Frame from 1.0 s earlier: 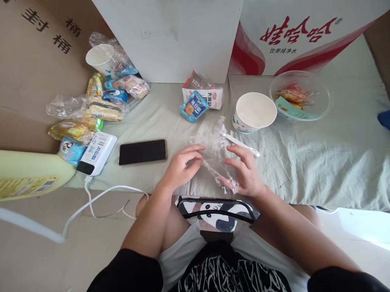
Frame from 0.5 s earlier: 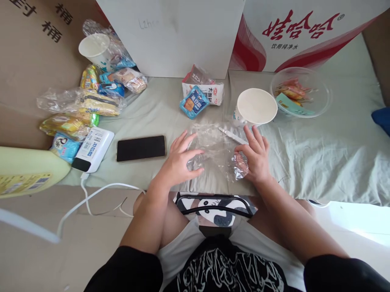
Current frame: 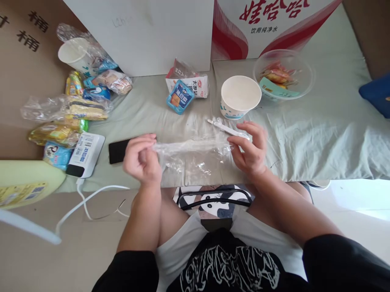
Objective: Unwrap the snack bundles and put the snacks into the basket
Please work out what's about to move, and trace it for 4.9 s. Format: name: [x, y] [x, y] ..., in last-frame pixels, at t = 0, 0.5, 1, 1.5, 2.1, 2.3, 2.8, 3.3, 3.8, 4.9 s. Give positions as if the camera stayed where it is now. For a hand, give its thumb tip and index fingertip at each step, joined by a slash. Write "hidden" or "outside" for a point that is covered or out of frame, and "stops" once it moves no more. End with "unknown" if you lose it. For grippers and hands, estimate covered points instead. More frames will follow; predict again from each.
clear plastic wrap: [194, 156] [193, 152] [213, 156] [214, 152] [213, 150] [217, 141] [222, 144] [220, 148] [219, 171] [214, 161]
left hand: [154, 144]/[158, 143] [160, 136]/[163, 137] [188, 144]/[173, 121] [187, 135]/[186, 131] [183, 130]/[176, 130] [187, 134]/[184, 135] [172, 125]/[170, 128] [181, 135]/[173, 133] [193, 156]/[198, 139] [199, 141]/[195, 145]
right hand: [229, 141]/[223, 140] [219, 146]/[216, 140] [236, 132]/[234, 141] [238, 128]/[238, 119] [235, 134]/[239, 131] [235, 133]/[239, 132] [246, 128]/[246, 124] [252, 123]/[252, 132] [234, 148]/[224, 143] [227, 137]/[230, 137]

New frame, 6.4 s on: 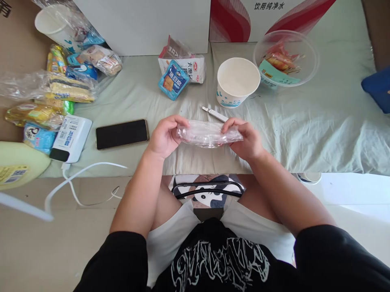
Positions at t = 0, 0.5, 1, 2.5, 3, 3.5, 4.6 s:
clear plastic wrap: [208, 135] [219, 110] [210, 132] hidden hidden hidden [232, 81]
clear plastic wrap: [35, 84] [35, 84] [35, 84] [35, 84] [35, 84] [46, 86] [189, 113]
bunch of yellow snack packets: [71, 89] [71, 89] [71, 89] [71, 89] [71, 89] [72, 95] [196, 119]
left hand: [183, 119]/[184, 127] [190, 119]/[184, 116] [207, 129]/[214, 129] [168, 124]/[178, 127] [171, 133]/[175, 136] unknown
right hand: [229, 119]/[225, 133] [226, 123]/[232, 123] [216, 130]/[220, 126] [196, 81]/[212, 76] [93, 104]/[65, 82] [87, 107]/[74, 92] [214, 138]/[208, 120]

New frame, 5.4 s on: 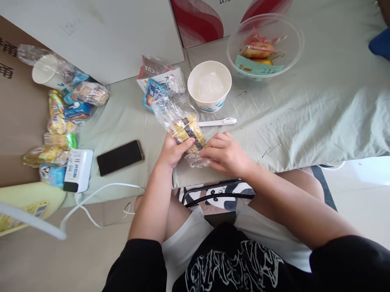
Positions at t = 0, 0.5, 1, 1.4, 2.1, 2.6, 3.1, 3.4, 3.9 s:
clear plastic wrap: [179, 124] [193, 128] [204, 142] [197, 137] [187, 124] [159, 117] [174, 120] [173, 119] [148, 116]
bunch of yellow snack packets: [188, 134] [199, 138] [201, 145] [199, 133] [186, 121] [154, 117] [171, 118] [171, 117] [149, 117]
white utility knife: [216, 122] [216, 122] [216, 122] [216, 122] [217, 123] [206, 119] [201, 118] [197, 122] [199, 134]
left hand: [197, 140]/[190, 124] [200, 160]/[201, 128] [205, 161]/[199, 125] [200, 143]/[191, 119] [189, 134]/[176, 134] [162, 122]/[140, 110] [183, 132]/[161, 112] [182, 132]/[161, 114] [144, 119]/[138, 118]
right hand: [202, 156]/[198, 156] [206, 144]/[211, 142] [205, 139]/[201, 136] [205, 152]/[192, 139] [222, 128]/[214, 124] [218, 127]/[218, 132] [213, 129]/[211, 132] [211, 133]/[204, 126] [211, 137]/[205, 133]

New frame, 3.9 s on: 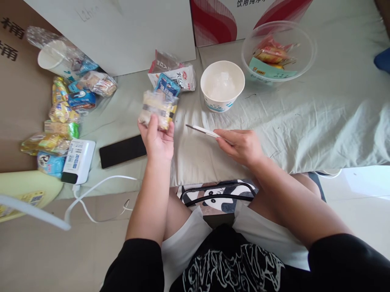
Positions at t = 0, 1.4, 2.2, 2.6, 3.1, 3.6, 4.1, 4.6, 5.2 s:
clear plastic wrap: [158, 109] [204, 131] [209, 138] [202, 145] [204, 154] [189, 151] [175, 150] [180, 138] [177, 117]
bunch of yellow snack packets: [158, 111] [205, 131] [211, 133] [209, 132] [218, 133] [232, 120] [343, 33] [304, 46] [302, 47]
white utility knife: [207, 132] [217, 121] stops
left hand: [155, 112]/[147, 111] [188, 125]/[178, 121] [191, 141]/[189, 130] [191, 133]/[188, 141] [197, 134]/[191, 142] [175, 127]/[170, 135] [177, 128]/[169, 134] [180, 126]/[174, 133] [182, 123]/[173, 135]
right hand: [220, 135]/[214, 132] [229, 131]/[228, 129] [232, 144]/[224, 144] [229, 134]/[224, 127] [209, 147]/[215, 125] [228, 130]/[229, 125] [343, 21]/[357, 11] [293, 43]/[321, 19] unknown

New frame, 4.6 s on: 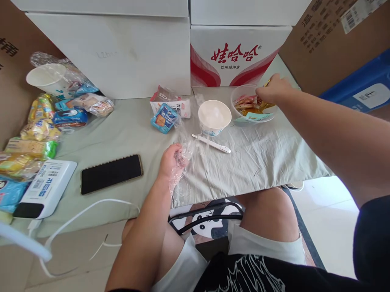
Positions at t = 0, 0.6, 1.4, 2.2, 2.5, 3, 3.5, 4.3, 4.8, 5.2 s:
clear plastic wrap: [182, 158] [179, 139] [195, 181] [197, 166] [208, 155] [198, 165] [198, 161] [203, 162] [190, 168] [197, 171]
left hand: [182, 147]/[176, 153] [183, 145]/[175, 155] [198, 168]/[191, 173] [169, 139]/[165, 140] [197, 168]/[193, 162] [176, 153]/[167, 139] [177, 164]/[166, 151] [166, 145]/[162, 155] [154, 150]/[151, 159] [175, 167]/[170, 174]

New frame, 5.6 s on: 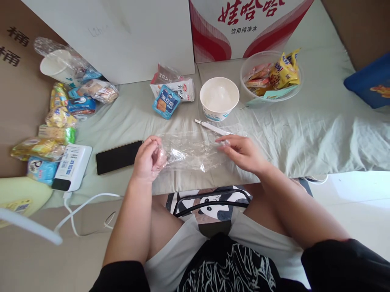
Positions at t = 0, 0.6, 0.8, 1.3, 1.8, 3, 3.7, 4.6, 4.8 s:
clear plastic wrap: [194, 152] [200, 148] [202, 146] [203, 145] [202, 145] [208, 139] [209, 145] [208, 149] [204, 153]
left hand: [159, 141]/[158, 147] [167, 145]/[155, 137] [169, 145]/[156, 133] [166, 143]/[162, 132] [168, 146]/[161, 130] [176, 149]/[172, 132] [198, 158]/[197, 147] [194, 151]/[200, 142] [179, 140]/[187, 136]
right hand: [220, 147]/[228, 157] [234, 130]/[239, 129] [238, 128]/[239, 126] [240, 125]/[239, 122] [232, 131]/[236, 119] [243, 120]/[249, 114] [236, 123]/[243, 117] [236, 124]/[240, 119] [239, 126]/[233, 121]

